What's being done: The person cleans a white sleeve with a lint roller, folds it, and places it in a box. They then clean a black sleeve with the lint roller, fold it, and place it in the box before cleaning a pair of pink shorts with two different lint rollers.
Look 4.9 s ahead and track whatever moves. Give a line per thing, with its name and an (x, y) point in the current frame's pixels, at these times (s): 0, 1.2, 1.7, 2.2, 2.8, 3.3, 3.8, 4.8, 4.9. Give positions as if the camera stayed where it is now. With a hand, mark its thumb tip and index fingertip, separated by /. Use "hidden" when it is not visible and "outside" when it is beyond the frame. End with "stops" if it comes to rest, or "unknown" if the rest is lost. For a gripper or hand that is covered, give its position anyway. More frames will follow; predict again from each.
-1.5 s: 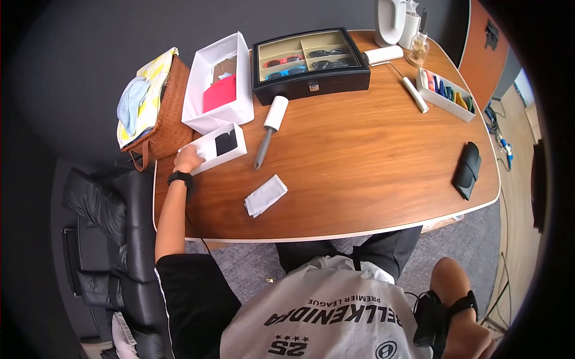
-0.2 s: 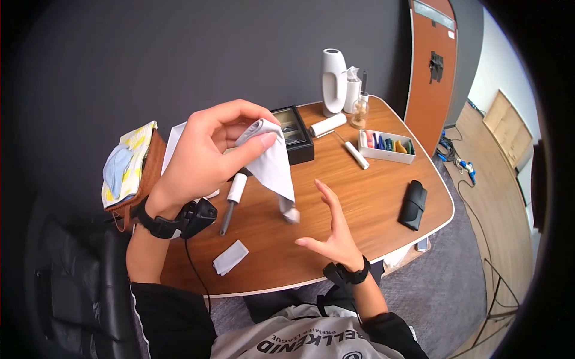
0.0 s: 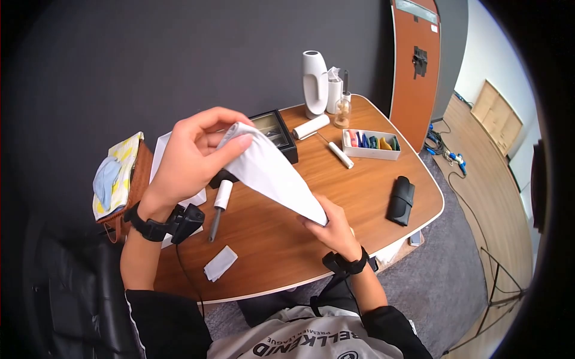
white arm sleeve: (272, 175) (292, 251) (304, 255) (295, 276) (304, 241) (294, 245) stops
folded white sleeve: (220, 263) (220, 263) (220, 263) (220, 263) (220, 263) (220, 263) (221, 259) (157, 223) (156, 222)
left hand: (247, 141)/(251, 125) (255, 270)/(254, 262) (243, 265)/(245, 262) (221, 272)/(221, 267) (268, 282)/(261, 263) (258, 277)/(250, 260) (220, 268)/(211, 259) (154, 223)/(155, 219) (153, 224)/(154, 219)
right hand: (301, 222)/(306, 190) (344, 254)/(343, 244) (363, 239)/(363, 236) (356, 252)/(360, 253) (338, 244)/(342, 232) (349, 231)/(353, 216) stops

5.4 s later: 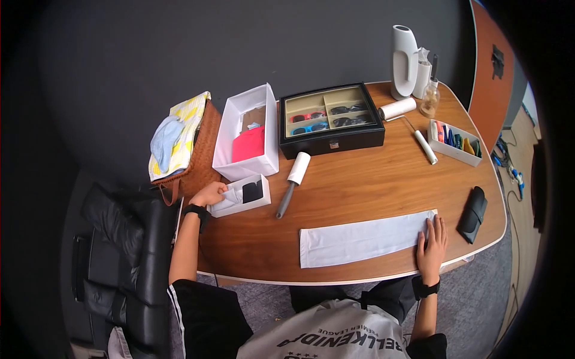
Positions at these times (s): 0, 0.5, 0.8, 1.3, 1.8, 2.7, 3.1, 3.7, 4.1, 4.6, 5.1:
lint roller with gray handle: (294, 182) (294, 182) (294, 182) (294, 182) (294, 182) (294, 182) (294, 182) (292, 182) (309, 187) (365, 246) (377, 247)
left hand: (222, 198)/(227, 195) (226, 200)/(231, 198) (228, 199)/(230, 194) (233, 200)/(232, 202) (229, 200)/(227, 203) (323, 263)/(319, 240) (326, 270)/(322, 247) (327, 270)/(322, 249) (327, 269)/(323, 248) (329, 259)/(323, 239) (327, 258)/(319, 235)

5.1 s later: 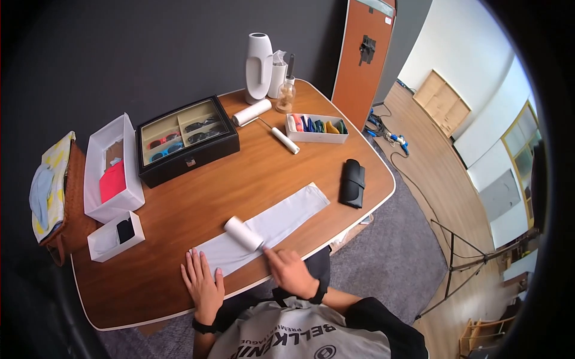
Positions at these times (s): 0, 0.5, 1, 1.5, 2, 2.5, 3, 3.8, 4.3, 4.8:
lint roller with gray handle: (259, 245) (315, 204) (246, 247) (313, 195) (286, 218) (311, 189) (280, 203) (312, 192) (254, 223) (308, 193)
left hand: (217, 272)/(200, 253) (192, 277)/(175, 261) (191, 278)/(173, 261) (190, 280)/(175, 259) (239, 261)/(230, 231) (242, 236)/(235, 209) (247, 248)/(243, 224) unknown
right hand: (273, 266)/(267, 245) (317, 226)/(320, 208) (264, 268)/(254, 251) (317, 215)/(319, 197) (296, 236)/(295, 219) (314, 209)/(317, 193) (288, 227)/(290, 208) (314, 214)/(317, 198) (267, 244)/(268, 229) (309, 217)/(314, 204)

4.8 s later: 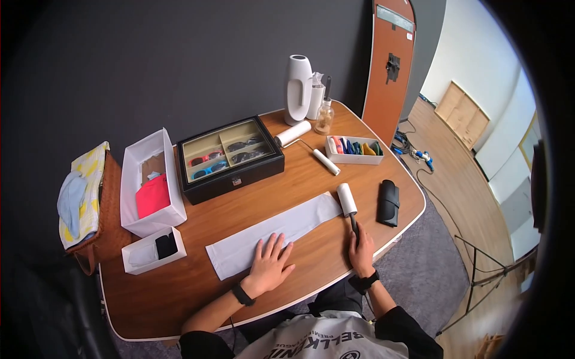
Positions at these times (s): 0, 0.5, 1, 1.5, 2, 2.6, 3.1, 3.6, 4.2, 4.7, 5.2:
lint roller with gray handle: (350, 213) (306, 240) (355, 211) (304, 241) (350, 214) (302, 242) (352, 213) (343, 217) (331, 219) (337, 220) (340, 219)
right hand: (351, 236)/(355, 223) (319, 259)/(320, 246) (357, 235)/(361, 222) (316, 261)/(318, 247) (352, 237)/(355, 225) (316, 262)/(317, 248) (354, 237)/(358, 224) (348, 239)/(352, 226) (338, 243)/(341, 229) (342, 245)/(346, 231) (344, 242)/(347, 228)

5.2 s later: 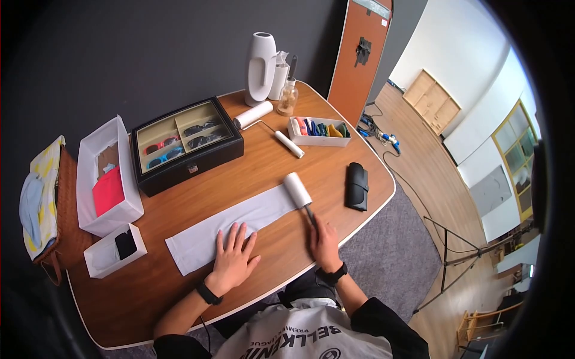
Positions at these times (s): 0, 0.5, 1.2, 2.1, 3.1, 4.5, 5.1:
lint roller with gray handle: (305, 205) (281, 222) (308, 204) (312, 202) (311, 203) (293, 215) (300, 210)
right hand: (312, 229)/(314, 215) (293, 245)/(296, 229) (313, 230)/(317, 215) (315, 229)/(319, 214) (316, 229)/(319, 213) (301, 241)/(304, 225) (310, 235)/(310, 220)

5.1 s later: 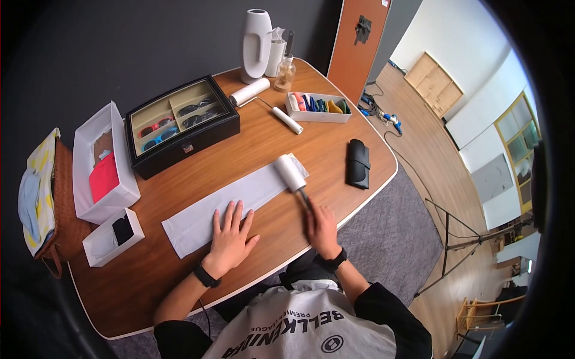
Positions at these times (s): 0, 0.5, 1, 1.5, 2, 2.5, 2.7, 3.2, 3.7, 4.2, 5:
lint roller with gray handle: (299, 187) (287, 196) (308, 181) (306, 184) (268, 208) (318, 175) (326, 174) (308, 182) (293, 191) (287, 196) (279, 202)
right hand: (310, 213)/(310, 197) (300, 222)/(300, 204) (316, 207)/(317, 191) (313, 212)/(316, 194) (283, 231)/(282, 214) (323, 201)/(327, 187) (328, 199)/(332, 188) (313, 207)/(314, 194) (301, 212)/(301, 198) (301, 216)/(298, 201) (292, 223)/(290, 206)

